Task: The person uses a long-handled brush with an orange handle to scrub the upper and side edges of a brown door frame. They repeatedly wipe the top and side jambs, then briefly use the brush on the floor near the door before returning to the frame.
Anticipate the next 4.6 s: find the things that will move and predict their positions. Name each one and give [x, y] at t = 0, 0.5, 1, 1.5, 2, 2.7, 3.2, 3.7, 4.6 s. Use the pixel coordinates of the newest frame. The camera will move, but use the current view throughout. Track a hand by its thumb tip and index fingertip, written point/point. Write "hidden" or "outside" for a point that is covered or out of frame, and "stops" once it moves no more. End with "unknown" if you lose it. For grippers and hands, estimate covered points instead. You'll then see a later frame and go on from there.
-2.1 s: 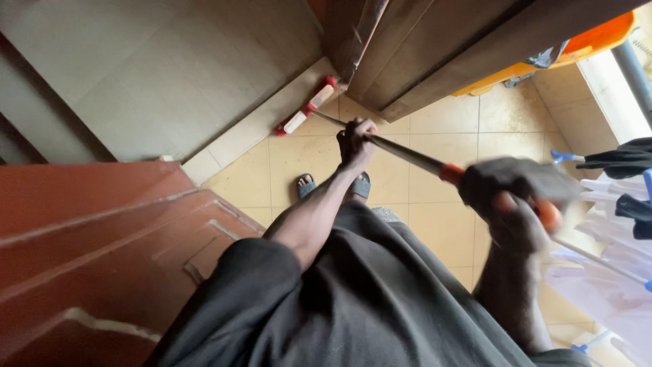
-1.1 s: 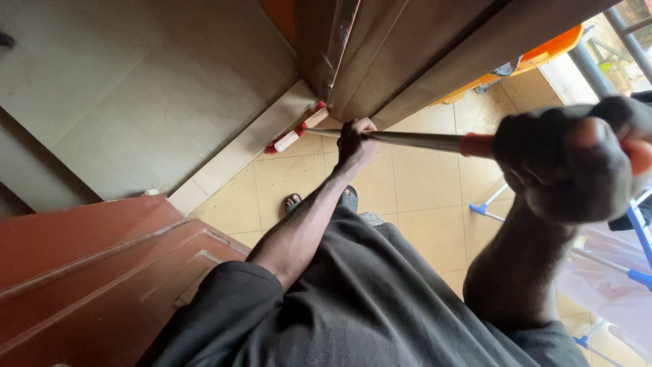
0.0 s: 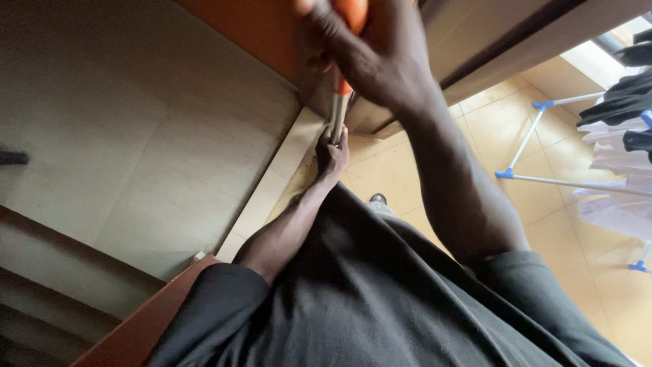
broom with orange grip and red head: [338, 112] [341, 134] [330, 186] [293, 175] [303, 202] [345, 200] [355, 191] [364, 189] [443, 240]
left hand: [344, 130]/[340, 128] [342, 151]/[340, 146] [347, 177]/[350, 168] [329, 166]/[332, 157] [331, 188]/[332, 187] [359, 176]/[352, 181] [364, 168]/[361, 174] [371, 161]/[362, 173] [398, 192]/[396, 203]
right hand: outside/[314, 13] [242, 147]/[277, 150] [258, 260]/[282, 262] [170, 207]/[206, 202] [229, 311]/[235, 294] [335, 259]/[355, 270] [349, 233]/[371, 245] [373, 259]/[406, 265] [580, 341]/[600, 325]

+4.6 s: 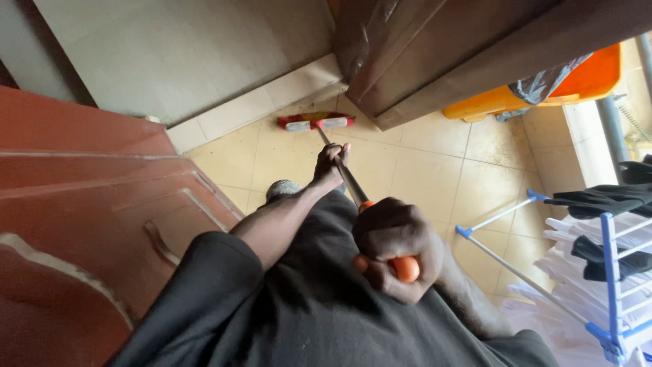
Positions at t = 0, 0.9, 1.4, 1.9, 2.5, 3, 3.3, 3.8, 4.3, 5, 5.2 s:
broom with orange grip and red head: [347, 178] [330, 180] [374, 172] [400, 215] [406, 254] [440, 245] [503, 255] [514, 230] outside outside [609, 245]
narrow brown metal door leaf: [469, 51] [469, 51] [469, 51] [469, 51] [469, 51] [469, 51] [469, 51] [469, 51] [458, 71] [436, 38] [421, 51]
left hand: [350, 145]/[343, 156] [333, 139]/[325, 152] [352, 130]/[345, 145] [375, 175]/[367, 184] [385, 209]/[377, 216] [408, 196]/[399, 202] [449, 209]/[436, 216] [462, 200]/[457, 200] [560, 114]/[551, 83] [528, 66]/[509, 32] [510, 106]/[489, 79]
right hand: [370, 258]/[401, 263] [342, 283]/[377, 275] [452, 265]/[475, 258] [489, 343]/[516, 325] outside outside outside [622, 289]/[636, 301] outside outside outside

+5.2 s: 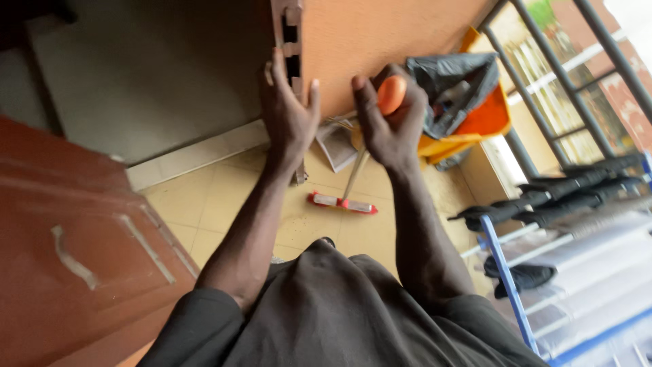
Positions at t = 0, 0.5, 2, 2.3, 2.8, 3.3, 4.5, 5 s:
broom with orange grip and red head: [359, 165] [285, 129] [241, 20] outside outside outside outside outside
narrow brown metal door leaf: [290, 66] outside outside outside outside outside outside [234, 39]
left hand: [314, 80]/[276, 48] [268, 76]/[243, 48] outside outside outside outside outside outside
right hand: [360, 78]/[378, 108] [268, 16]/[288, 45] outside outside outside outside unknown

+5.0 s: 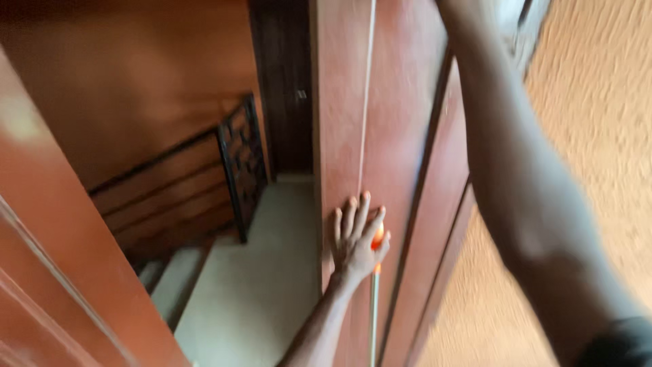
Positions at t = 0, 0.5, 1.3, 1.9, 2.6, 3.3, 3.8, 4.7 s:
broom with orange grip and red head: [375, 301] [374, 355] [348, 360] outside outside outside outside outside
left hand: [386, 235]/[381, 209] [400, 282]/[379, 251] outside outside outside outside outside outside
right hand: [412, 27]/[413, 33] [392, 280]/[394, 270] [348, 303]/[358, 324] [370, 316]/[377, 326] outside outside outside outside

